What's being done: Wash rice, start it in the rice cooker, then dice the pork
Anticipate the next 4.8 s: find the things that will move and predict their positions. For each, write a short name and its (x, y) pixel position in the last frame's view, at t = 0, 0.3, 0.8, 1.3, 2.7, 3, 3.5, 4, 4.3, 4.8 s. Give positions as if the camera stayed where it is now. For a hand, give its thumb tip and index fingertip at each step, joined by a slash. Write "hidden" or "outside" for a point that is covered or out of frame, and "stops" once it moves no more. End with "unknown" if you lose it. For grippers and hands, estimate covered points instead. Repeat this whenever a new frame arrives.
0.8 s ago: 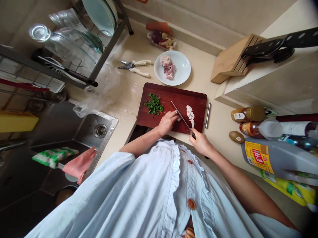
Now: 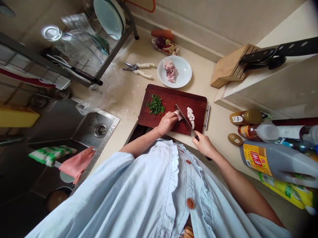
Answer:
cleaver with black handle: (187, 123) (189, 118) (186, 124) (186, 122) (187, 116) (188, 118) (189, 121) (186, 124) (187, 126) (185, 122)
left hand: (178, 120)/(179, 121) (177, 115)/(177, 116) (177, 116)/(178, 116) (176, 116)/(177, 116) (178, 115)/(177, 116) (176, 117)/(177, 116) (176, 114)/(176, 114) (178, 118)/(179, 118) stops
right hand: (193, 137)/(190, 135) (194, 135)/(192, 129) (196, 141)/(192, 135) (192, 135)/(189, 132) (189, 126)/(186, 125) (194, 134)/(191, 132) (194, 135)/(192, 136) (192, 140)/(189, 135) (193, 141)/(189, 139) (189, 134)/(186, 133)

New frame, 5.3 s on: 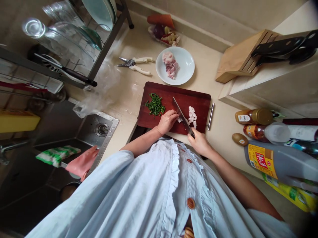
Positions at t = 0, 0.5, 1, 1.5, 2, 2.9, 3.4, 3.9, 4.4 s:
cleaver with black handle: (183, 118) (179, 113) (188, 119) (195, 121) (192, 122) (192, 121) (191, 121) (190, 119) (196, 126)
pale strip of pork fat: (179, 120) (179, 120) (179, 120) (182, 116) (183, 116) (183, 118) stops
left hand: (179, 118)/(180, 118) (178, 118)/(179, 118) (179, 117)/(179, 119) (178, 111)/(179, 112) (184, 116)/(182, 118) (183, 117)/(183, 118) (182, 118)/(183, 119) (186, 119)/(186, 121) (183, 118)/(182, 119)
right hand: (188, 133)/(185, 132) (184, 128)/(182, 126) (189, 130)/(188, 130) (195, 136)/(195, 136) (193, 139)/(191, 138) unknown

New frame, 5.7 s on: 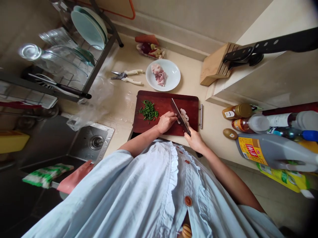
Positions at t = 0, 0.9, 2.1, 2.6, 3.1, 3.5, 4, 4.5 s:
cleaver with black handle: (181, 119) (184, 122) hidden hidden (175, 127) (189, 121) (202, 118) (188, 127)
left hand: (177, 119)/(177, 121) (176, 119)/(176, 121) outside outside (115, 160)/(116, 153) (156, 109)/(156, 106) (179, 110)/(180, 111) unknown

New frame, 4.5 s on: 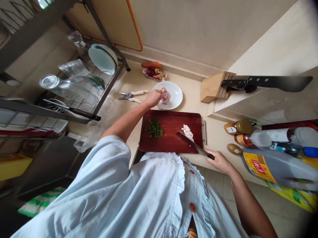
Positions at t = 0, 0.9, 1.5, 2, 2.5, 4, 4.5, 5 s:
cleaver with black handle: (193, 144) (189, 137) (193, 138) (193, 139) (191, 138) (182, 139) (203, 133) (198, 138)
large pink chunk of pork: (163, 93) (161, 86) (171, 117) (176, 134) (177, 136) (175, 135) (162, 120) (154, 115)
right hand: (205, 157)/(201, 151) (194, 152)/(191, 147) (194, 150)/(195, 149) (195, 151)/(196, 151) (197, 154)/(194, 149) (187, 151)/(185, 150) (201, 149)/(206, 152) (199, 155)/(199, 154)

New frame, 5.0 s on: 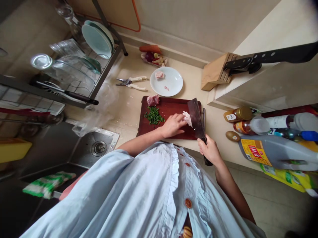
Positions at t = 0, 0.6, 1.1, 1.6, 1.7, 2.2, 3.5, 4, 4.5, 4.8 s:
cleaver with black handle: (198, 123) (191, 126) (192, 128) (188, 134) (186, 129) (178, 120) (184, 128) (187, 130) (182, 124) (180, 122)
left hand: (182, 125)/(184, 122) (179, 125)/(180, 125) (180, 124)/(180, 124) (180, 124)/(180, 124) (180, 124)/(180, 123) (180, 124)/(179, 123) stops
right hand: (198, 139)/(197, 139) (193, 140)/(192, 138) (196, 143)/(193, 139) (197, 148)/(194, 142) (193, 143)/(191, 139) (188, 136)/(186, 132) (189, 139)/(187, 135) (195, 146)/(193, 145) (185, 134)/(183, 132) (186, 135)/(184, 133)

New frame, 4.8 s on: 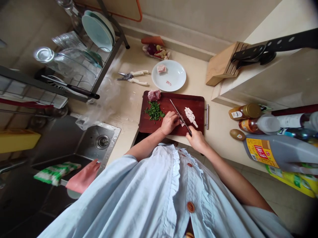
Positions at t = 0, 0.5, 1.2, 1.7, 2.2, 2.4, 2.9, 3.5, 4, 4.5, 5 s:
cleaver with black handle: (181, 118) (186, 123) (181, 116) (193, 120) (190, 122) (188, 125) (187, 125) (186, 117) (179, 112) (185, 122) (186, 124)
right hand: (187, 132)/(185, 130) (193, 140)/(192, 140) (186, 132)/(184, 130) (195, 135)/(193, 134) (195, 139)/(192, 135) (196, 142)/(193, 140) (190, 136)/(188, 135) (190, 133)/(188, 131) (186, 131)/(185, 127) (187, 133)/(185, 131) (194, 141)/(191, 140)

